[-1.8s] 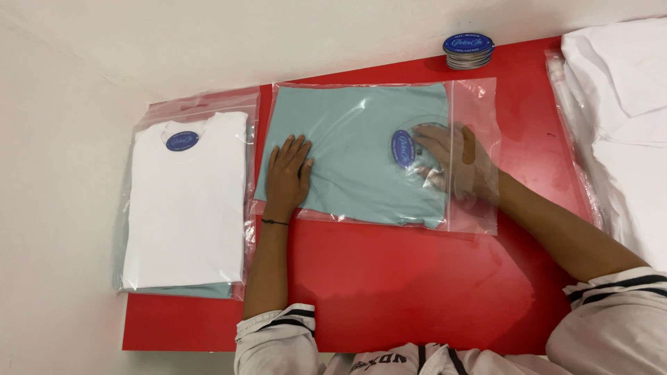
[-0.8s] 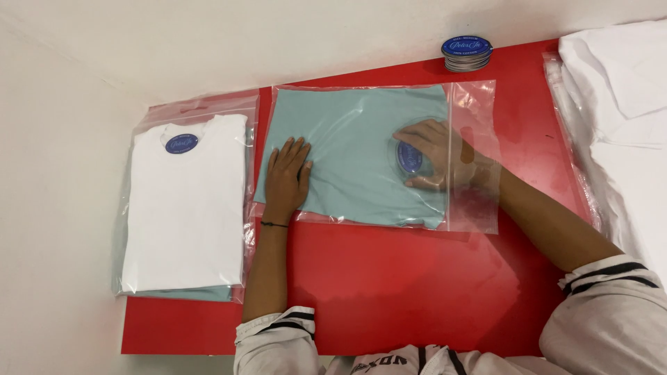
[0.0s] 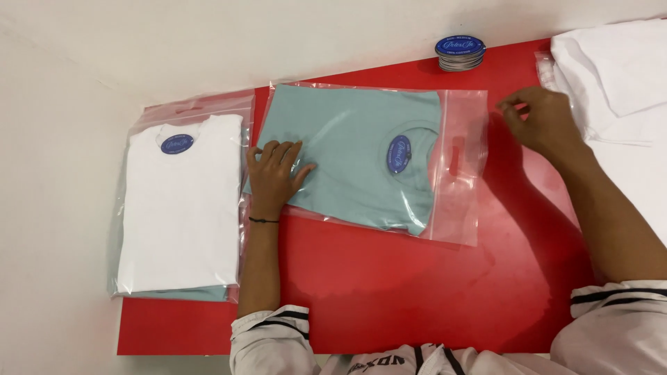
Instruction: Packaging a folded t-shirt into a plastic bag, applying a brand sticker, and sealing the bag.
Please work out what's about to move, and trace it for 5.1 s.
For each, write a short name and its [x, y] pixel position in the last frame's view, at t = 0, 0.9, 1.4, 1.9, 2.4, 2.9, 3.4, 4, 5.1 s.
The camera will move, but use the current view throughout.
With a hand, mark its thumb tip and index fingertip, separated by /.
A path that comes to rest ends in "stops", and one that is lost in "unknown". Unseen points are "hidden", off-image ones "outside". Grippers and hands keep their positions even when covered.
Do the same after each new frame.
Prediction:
teal t-shirt in clear plastic bag: [363, 159] [366, 158] [371, 175] [396, 193] [396, 196] [399, 189] stops
blue oval brand tag: [398, 154] [400, 152] [400, 148] [396, 136] [392, 141] [394, 138] stops
left hand: [315, 160]/[299, 145] [359, 158]/[342, 131] [367, 165]/[355, 125] [364, 170]/[350, 151] [343, 113]/[323, 105] [344, 98]/[337, 97] [332, 95]/[333, 97] [335, 94]/[337, 100] [351, 100]/[342, 96]
right hand: [504, 107]/[501, 106] [449, 142]/[460, 109] [421, 196]/[421, 158] [466, 130]/[483, 87] [471, 108]/[477, 103] [475, 99]/[486, 90] [475, 99]/[485, 90] [475, 98]/[487, 90] [376, 109]/[375, 72]

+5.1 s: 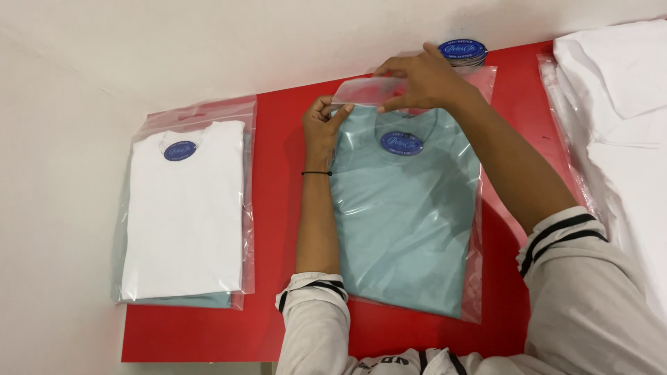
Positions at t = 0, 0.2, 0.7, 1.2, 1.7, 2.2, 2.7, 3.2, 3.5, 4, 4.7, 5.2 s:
left hand: [352, 104]/[344, 100] [353, 104]/[345, 101] [363, 108]/[364, 105] [364, 108]/[363, 105] [363, 107]/[363, 106] [362, 107]/[361, 105] [357, 103]/[361, 107] [352, 101]/[348, 123] [350, 100]/[342, 125] [349, 100]/[335, 125] [349, 101]/[335, 126] [356, 106]/[355, 104]
right hand: [378, 113]/[377, 76] [378, 114]/[383, 103] [378, 113]/[379, 103] [379, 114]/[379, 105] [375, 111]/[380, 106] [366, 111]/[382, 108] [363, 109]/[375, 105] [378, 112]/[398, 101] [377, 111]/[386, 102] [387, 114]/[385, 108] [384, 112]/[383, 107] [385, 112]/[390, 105]

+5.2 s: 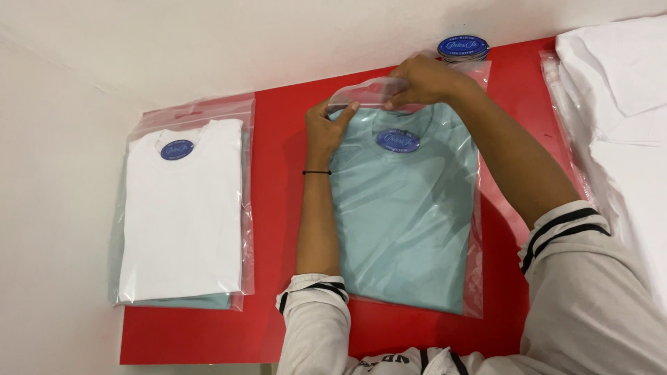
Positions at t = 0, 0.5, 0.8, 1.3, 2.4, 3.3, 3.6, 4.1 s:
left hand: [357, 103]/[356, 101] [355, 101]/[353, 102] [355, 101]/[354, 101] [355, 101]/[353, 101] [342, 96]/[322, 85] [383, 124]/[359, 99] stops
right hand: [386, 109]/[391, 103] [396, 104]/[394, 101] [398, 107]/[394, 101] [405, 103]/[403, 101] [400, 268]/[385, 208] [407, 217]/[405, 161] [405, 217]/[404, 162] [409, 168]/[423, 120]

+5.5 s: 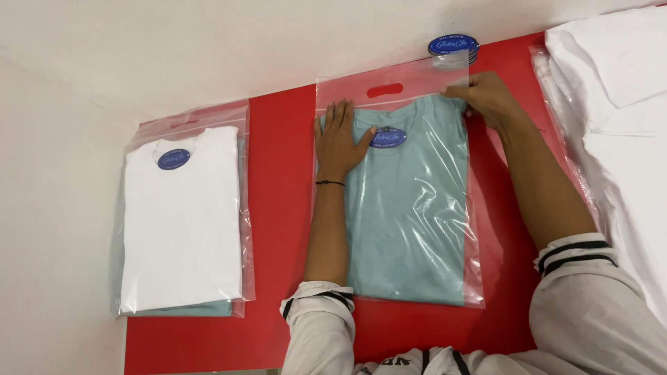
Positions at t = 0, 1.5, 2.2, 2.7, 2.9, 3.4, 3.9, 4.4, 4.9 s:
left hand: [375, 128]/[349, 100] [365, 118]/[342, 93] [322, 104]/[308, 104] [328, 100]/[325, 114] [329, 100]/[323, 116] [329, 101]/[326, 111] [332, 102]/[326, 116] [330, 102]/[325, 106] [324, 102]/[321, 109]
right hand: [442, 93]/[452, 98] [428, 92]/[440, 82] [433, 95]/[442, 68] [430, 99]/[445, 90] [427, 97]/[445, 86] [426, 101]/[434, 81] [422, 102]/[426, 85] [423, 102]/[430, 77] [429, 95]/[435, 75]

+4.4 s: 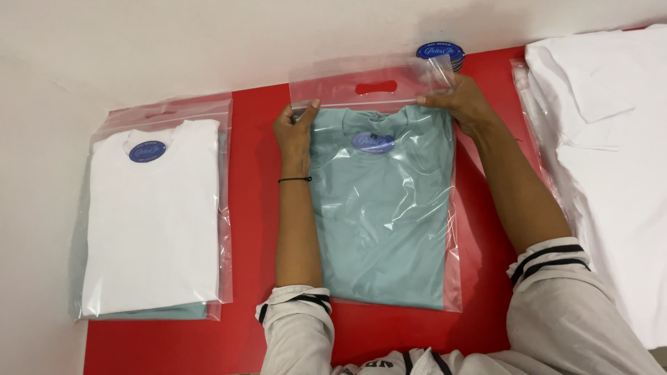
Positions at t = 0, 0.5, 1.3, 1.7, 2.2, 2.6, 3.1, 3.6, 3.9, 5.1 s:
right hand: [412, 106]/[420, 81] [418, 99]/[425, 80] [421, 99]/[426, 81] [422, 97]/[429, 82] [420, 99]/[423, 80] [427, 101]/[429, 83] [414, 109]/[424, 87] [416, 109]/[414, 94] [403, 111]/[409, 93] [401, 109]/[405, 87]

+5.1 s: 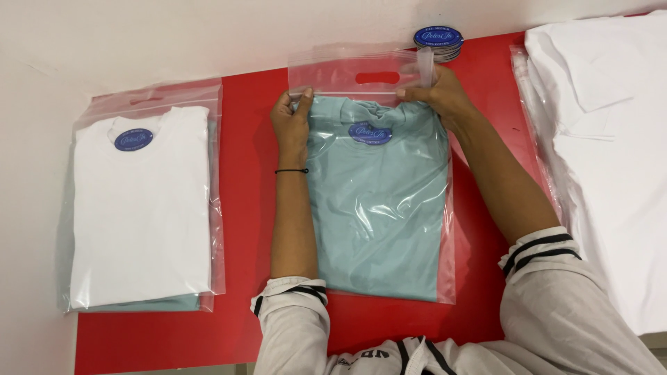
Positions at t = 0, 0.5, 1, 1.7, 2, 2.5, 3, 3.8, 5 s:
teal t-shirt in clear plastic bag: [375, 181] [374, 179] [374, 178] [371, 181] [364, 180] [359, 158] [361, 158] [264, 151] [167, 189]
blue oval brand tag: [370, 133] [368, 131] [367, 131] [369, 129] [383, 133] [397, 152] [400, 151] [301, 133] [179, 135]
left hand: [310, 90]/[310, 93] [305, 90]/[306, 93] [303, 89]/[305, 95] [354, 103]/[352, 94] [297, 154]/[288, 134] [269, 167]/[237, 172] [260, 155]/[244, 178] [151, 183]/[150, 209] [162, 227]/[125, 211]
right hand: [397, 96]/[400, 72] [412, 93]/[422, 74] [417, 87]/[425, 73] [395, 149]/[391, 116] [405, 163]/[410, 132] [448, 132]/[487, 124] [464, 137]/[485, 145] [352, 90]/[365, 83] [240, 198]/[222, 161]

